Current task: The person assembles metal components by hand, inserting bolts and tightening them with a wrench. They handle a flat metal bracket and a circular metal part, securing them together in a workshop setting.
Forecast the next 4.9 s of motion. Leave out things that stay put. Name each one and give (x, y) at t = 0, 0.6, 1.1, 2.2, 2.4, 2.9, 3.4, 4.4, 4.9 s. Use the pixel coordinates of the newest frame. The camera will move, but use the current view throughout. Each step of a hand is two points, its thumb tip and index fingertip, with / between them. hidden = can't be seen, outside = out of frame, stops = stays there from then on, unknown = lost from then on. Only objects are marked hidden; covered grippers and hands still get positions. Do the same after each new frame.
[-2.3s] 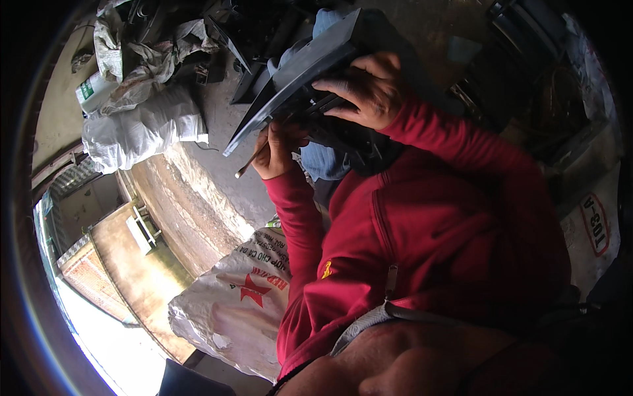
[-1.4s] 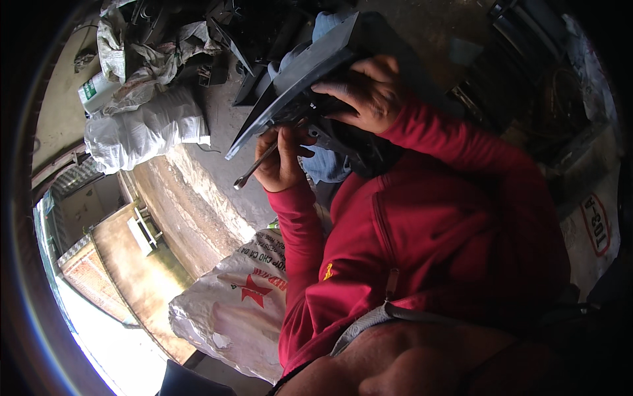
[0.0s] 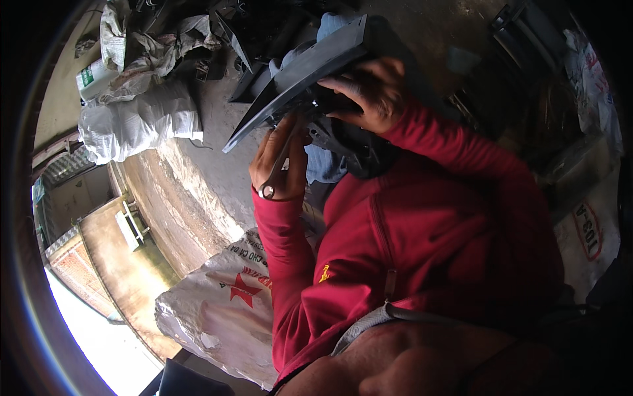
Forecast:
black bracket assembly: (305, 79) (305, 75) (304, 77) (304, 83) (303, 82) (303, 83) (297, 87) (312, 69) (309, 63)
steel wrench: (278, 166) (339, 124) (274, 161) (314, 153) (361, 109) (272, 155) (291, 143) (265, 136) (336, 97)
left hand: (297, 137)/(291, 116) (329, 108)/(338, 96) (298, 125)/(293, 114) (321, 117)/(313, 105) (335, 107)/(330, 98) (290, 126)/(297, 116) (307, 115)/(306, 113) (290, 103)/(295, 99) (320, 83)/(323, 77)
right hand: (334, 112)/(318, 83) (336, 114)/(319, 83) (336, 112)/(316, 85) (338, 109)/(325, 82) (341, 101)/(327, 77) (338, 109)/(328, 78) (332, 108)/(316, 84) (335, 92)/(332, 69) (339, 87)/(324, 67)

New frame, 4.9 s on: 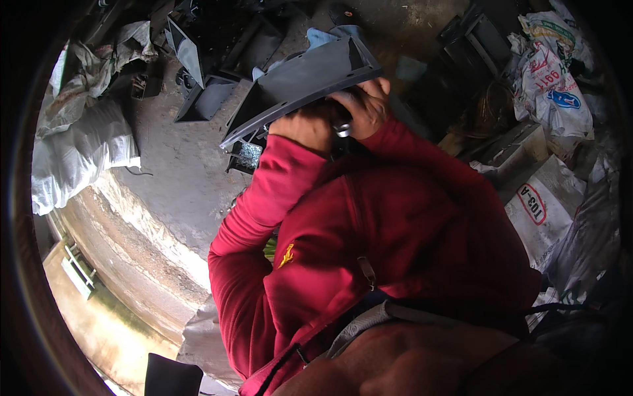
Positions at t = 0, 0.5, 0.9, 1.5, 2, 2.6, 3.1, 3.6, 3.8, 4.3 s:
steel wrench: (340, 128) (268, 155) (328, 133) (349, 111) (275, 146) (299, 151) (292, 140) (268, 150) stops
left hand: (324, 113)/(326, 107) (292, 123)/(298, 116) (322, 119)/(318, 108) (325, 111)/(323, 100) (293, 119)/(305, 115) (312, 122)/(307, 115) (301, 112)/(299, 100) (287, 119)/(293, 109) (287, 120)/(294, 110) (286, 122)/(296, 118)
right hand: (332, 113)/(326, 95) (325, 114)/(324, 95) (326, 110)/(322, 91) (332, 112)/(330, 88) (323, 115)/(330, 97) (324, 115)/(328, 96) (320, 123)/(312, 99) (318, 123)/(312, 100) (317, 124)/(313, 100) (320, 121)/(319, 99)

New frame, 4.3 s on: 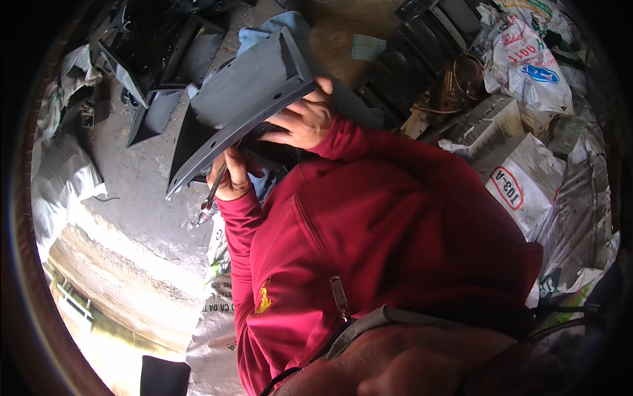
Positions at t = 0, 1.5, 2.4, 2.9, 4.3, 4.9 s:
black bracket assembly: (245, 104) (89, 35) hidden hidden hidden hidden
steel wrench: (215, 186) hidden (126, 90) (143, 190) hidden hidden
flat black metal bracket: hidden (371, 100) (372, 103) (307, 54) (246, 128) (250, 132)
right hand: (265, 134)/(259, 113) (366, 119)/(379, 109) (376, 103)/(378, 87) (343, 52)/(315, 25) (239, 114)/(214, 108) (244, 114)/(218, 106)

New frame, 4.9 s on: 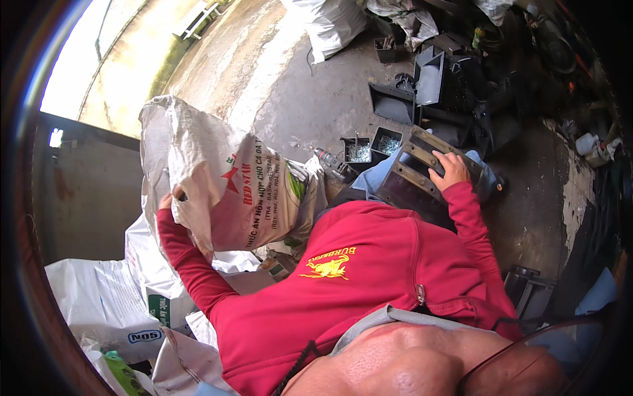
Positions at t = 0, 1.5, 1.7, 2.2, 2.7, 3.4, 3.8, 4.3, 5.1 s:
steel wrench: hidden (404, 141) (403, 142) (402, 140) (395, 140) hidden hidden hidden (362, 150)
flat black metal bracket: (420, 178) (426, 214) (425, 216) (425, 218) (426, 219) (445, 207) (446, 214) (441, 215) (434, 212)
circular slotted metal part: hidden (453, 168) (453, 171) (454, 173) (460, 181) (467, 236) (472, 258) (468, 263) (441, 173)
left hand: (173, 191)/(175, 189) (393, 177)/(413, 140) (396, 182)/(416, 142) (396, 180)/(413, 141) (394, 168)/(406, 133) (360, 165)/(356, 165) (365, 159)/(363, 162) (366, 165)/(362, 162) (364, 161)/(358, 158)
right hand: (432, 171)/(435, 152) (451, 207)/(469, 179) (450, 213)/(473, 177) (450, 222)/(479, 188) (454, 226)/(479, 193) (478, 239)/(498, 222) (479, 262)/(491, 256) (475, 279)/(478, 280) (400, 183)/(378, 181)

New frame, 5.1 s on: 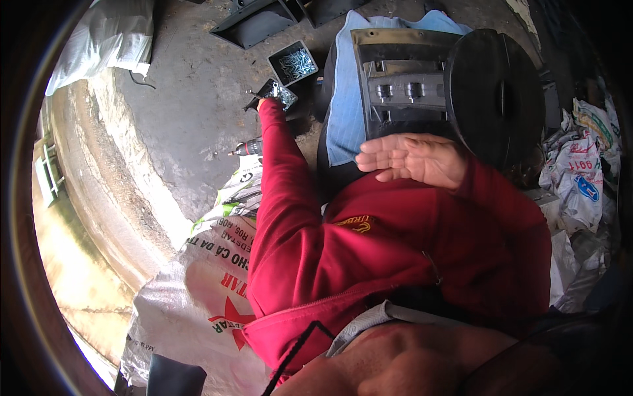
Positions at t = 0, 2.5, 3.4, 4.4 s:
small bolts and nuts: hidden (411, 159) (410, 141) (385, 124)
left hand: (282, 100)/(274, 103) (396, 162)/(402, 149) (417, 165)/(421, 150) (368, 137)/(363, 126)
right hand: (411, 139)/(366, 148) (402, 131)/(374, 144) (410, 131)/(388, 129) (393, 124)/(382, 127)

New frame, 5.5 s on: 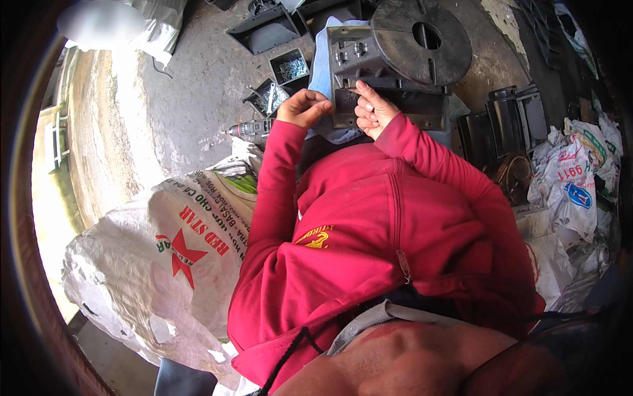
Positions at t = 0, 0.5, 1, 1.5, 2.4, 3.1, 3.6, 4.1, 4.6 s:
flat black metal bracket: (394, 104) (394, 104) (394, 104) (394, 104) (394, 104) (394, 104) (394, 104) (394, 104) (381, 105)
left hand: (327, 104)/(324, 101) (335, 87)/(327, 79) (340, 86)/(341, 83) (338, 85)/(340, 80) (336, 89)/(341, 80) (337, 90)/(340, 80) (337, 90)/(332, 80) (340, 88)/(335, 79) (249, 80)/(247, 80)
right hand: (361, 83)/(366, 97) (358, 83)/(366, 98) (355, 86)/(353, 94) (353, 85)/(354, 95) (350, 86)/(359, 99) (347, 86)/(351, 95) (346, 85)/(351, 94) (346, 86)/(349, 93) (357, 88)/(367, 99)

